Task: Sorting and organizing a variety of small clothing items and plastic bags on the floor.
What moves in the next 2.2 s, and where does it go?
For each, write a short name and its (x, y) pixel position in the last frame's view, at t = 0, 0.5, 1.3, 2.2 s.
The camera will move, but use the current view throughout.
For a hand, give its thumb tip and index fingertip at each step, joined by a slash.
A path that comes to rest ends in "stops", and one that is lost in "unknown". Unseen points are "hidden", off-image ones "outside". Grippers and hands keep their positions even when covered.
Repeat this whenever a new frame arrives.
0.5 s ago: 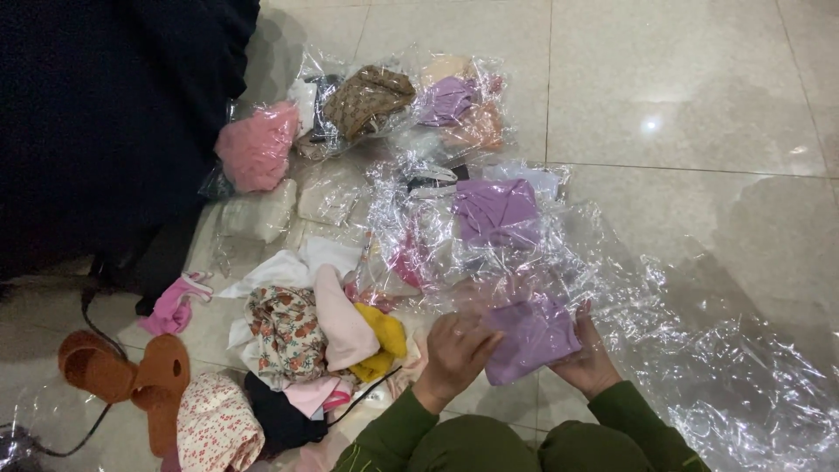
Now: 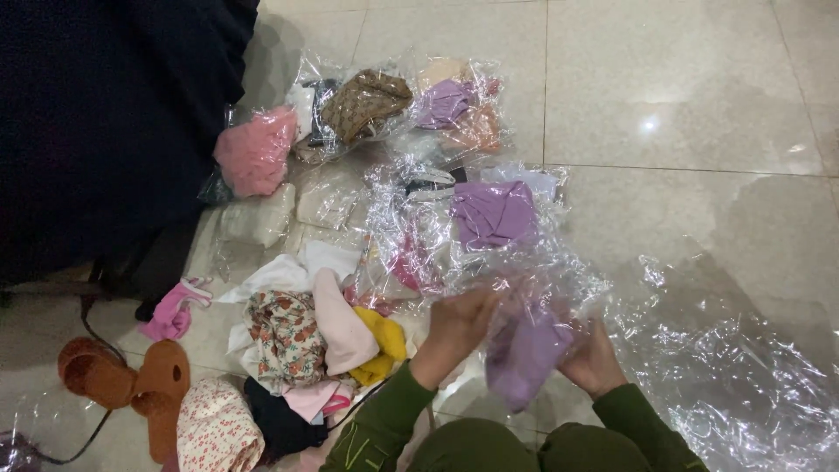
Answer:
folded lilac garment: (527, 346) (529, 326) (643, 286) (638, 306)
clear plastic bag: (535, 288) (524, 273) (475, 277) (485, 266)
left hand: (498, 297)/(493, 306) (497, 284)/(500, 292) (379, 246)/(376, 234) (432, 229)/(420, 209)
right hand: (588, 309)/(568, 292) (551, 316)/(548, 294) (669, 284)/(672, 261) (671, 304)/(668, 279)

